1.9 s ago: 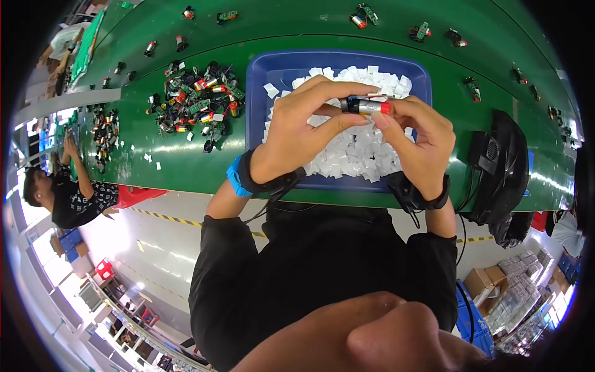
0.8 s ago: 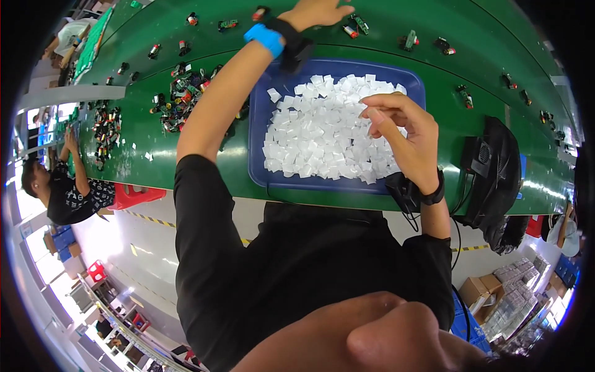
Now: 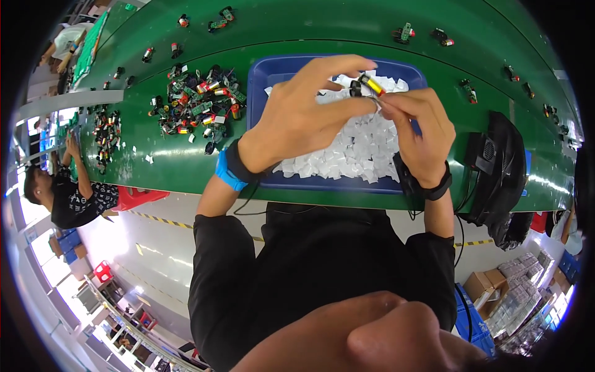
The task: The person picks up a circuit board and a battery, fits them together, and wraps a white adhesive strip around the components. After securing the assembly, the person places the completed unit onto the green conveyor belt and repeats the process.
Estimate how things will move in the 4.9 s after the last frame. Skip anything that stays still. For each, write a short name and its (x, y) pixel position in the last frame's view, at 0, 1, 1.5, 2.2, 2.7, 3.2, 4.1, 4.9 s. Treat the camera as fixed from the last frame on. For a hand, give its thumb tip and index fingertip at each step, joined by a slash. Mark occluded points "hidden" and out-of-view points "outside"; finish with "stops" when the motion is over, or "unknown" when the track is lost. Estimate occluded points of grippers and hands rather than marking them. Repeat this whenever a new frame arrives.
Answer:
circuit board with red-tipped battery: (368, 87) (361, 100) (348, 117) (352, 106) (360, 102) (366, 111) (362, 106) (355, 98)
left hand: (361, 100)/(367, 83) (349, 104)/(349, 96) (336, 98)/(350, 100) (357, 131)/(365, 102) (360, 116)/(364, 90) (358, 117)/(373, 95) (356, 121)/(366, 90) (356, 109)/(363, 88)
right hand: (386, 102)/(389, 92) (382, 106)/(376, 89) (364, 127)/(367, 121) (372, 116)/(374, 113) (373, 120)/(382, 103) (376, 120)/(379, 113) (375, 119)/(380, 103) (372, 112)/(371, 97)

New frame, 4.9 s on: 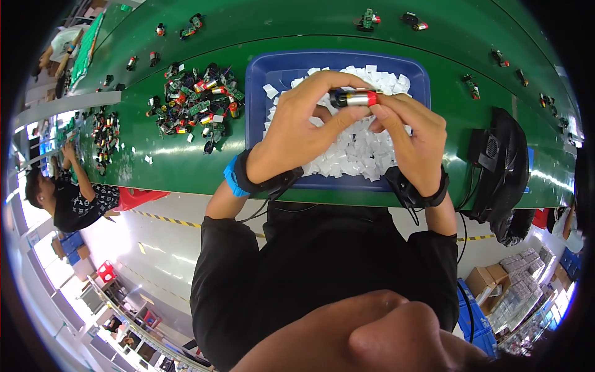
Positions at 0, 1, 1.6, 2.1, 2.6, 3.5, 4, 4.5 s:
circuit board with red-tipped battery: (355, 98) (299, 26) stops
circuit board with red-tipped battery: (369, 20) hidden (358, 91) (365, 93) (362, 90) (363, 112) (366, 114) (364, 106)
left hand: (357, 106)/(364, 85) (371, 32)/(364, 24) (349, 97)/(353, 82) (355, 111)/(357, 90) (354, 111)/(358, 88) (355, 114)/(362, 90) (354, 120)/(365, 92) (354, 110)/(362, 88)
right hand: (373, 110)/(372, 94) (393, 88)/(397, 66) (383, 109)/(381, 97) (374, 108)/(380, 95) (373, 108)/(382, 95) (379, 110)/(376, 101) (375, 111)/(381, 96) (373, 122)/(380, 115)

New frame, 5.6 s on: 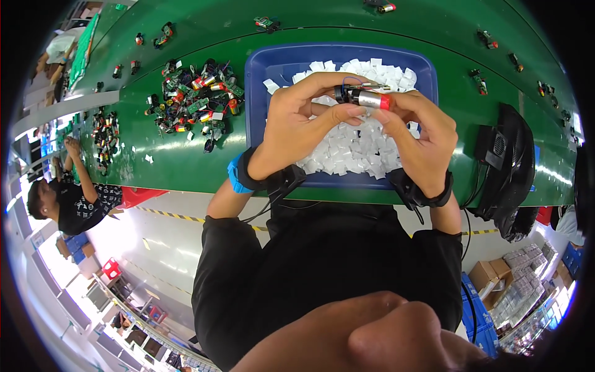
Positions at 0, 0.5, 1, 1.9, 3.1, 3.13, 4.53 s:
circuit board with red-tipped battery: (363, 96) (360, 94) (360, 117) (351, 74) (229, 24) stops
circuit board with red-tipped battery: (380, 6) (380, 6) (380, 6) (380, 6) (374, 98) (371, 95) (360, 92)
left hand: (353, 112)/(357, 78) (357, 108)/(357, 77) (356, 119)/(366, 102) (359, 80)/(354, 76) (362, 118)/(374, 91) (361, 117)/(372, 88) (357, 107)/(352, 88)
right hand: (372, 118)/(380, 102) (374, 109)/(371, 96) (368, 127)/(377, 101) (367, 127)/(363, 85) (384, 99)/(395, 71) (386, 98)/(397, 70) (384, 94)/(384, 66)

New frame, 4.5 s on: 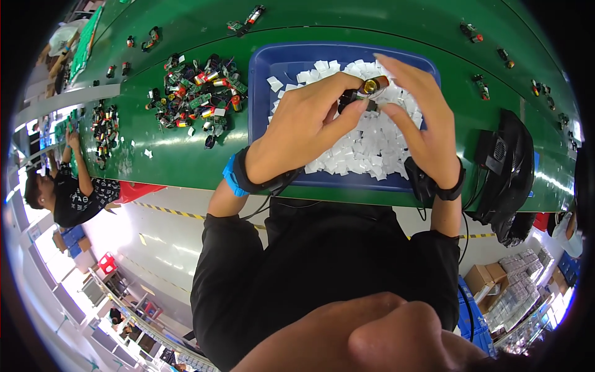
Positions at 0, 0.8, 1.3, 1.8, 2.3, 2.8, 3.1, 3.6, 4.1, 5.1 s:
circuit board with red-tipped battery: (365, 93) (366, 103) (358, 105) (363, 104) (372, 98) (380, 108) (378, 107) (365, 80) (287, 16) (287, 16)
left hand: (361, 108)/(356, 89) (356, 93)/(363, 84) (358, 113)/(365, 98) (368, 123)/(372, 99) (359, 113)/(369, 85) (366, 117)/(381, 91) (366, 119)/(383, 94) (365, 87)/(368, 62) (233, 60)/(226, 48) (334, 63)/(326, 47)
right hand: (388, 96)/(389, 69) (378, 117)/(382, 107) (381, 116)/(384, 107) (381, 115)/(385, 106) (374, 121)/(379, 100) (385, 111)/(376, 106) (384, 108)/(375, 109) (382, 109)/(378, 99) (384, 111)/(385, 91) (361, 114)/(369, 76)

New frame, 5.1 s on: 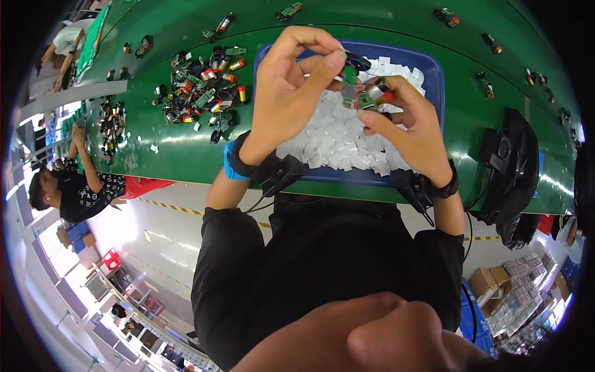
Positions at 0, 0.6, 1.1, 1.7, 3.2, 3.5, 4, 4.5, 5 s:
circuit board with red-tipped battery: (374, 95) (384, 111) (388, 105) (385, 115) (364, 93) (366, 101) (370, 112) (365, 111) (365, 101)
circuit board with red-tipped battery: (351, 78) (341, 88) (300, 68) (247, 53) stops
left hand: (339, 59)/(331, 43) (354, 85)/(358, 60) (315, 55)/(315, 57) (368, 97)/(377, 124) (365, 109)/(365, 82) (366, 117)/(366, 92) (360, 108)/(365, 108) (357, 103)/(374, 95) (372, 114)/(379, 96)
right hand: (366, 110)/(374, 72) (371, 114)/(381, 103) (375, 116)/(385, 106) (382, 143)/(397, 119) (384, 106)/(386, 66) (386, 115)/(382, 102) (383, 119)/(385, 115) (379, 125)/(389, 119) (387, 113)/(387, 103)

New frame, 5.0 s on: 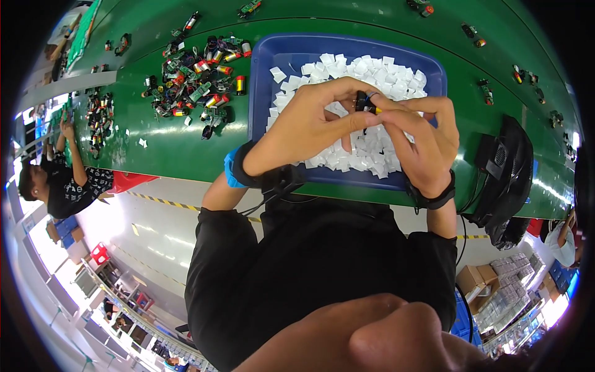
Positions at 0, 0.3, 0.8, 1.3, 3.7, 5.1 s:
circuit board with red-tipped battery: (367, 104) (373, 105) (362, 87) (367, 102) outside outside
circuit board with red-tipped battery: (421, 7) (421, 7) (421, 7) (421, 7) (421, 7) (390, 20)
left hand: (371, 117)/(379, 98) (368, 115)/(375, 94) (362, 101)/(369, 77) (368, 116)/(379, 87) (340, 36)/(348, 29) (385, 49)/(383, 24)

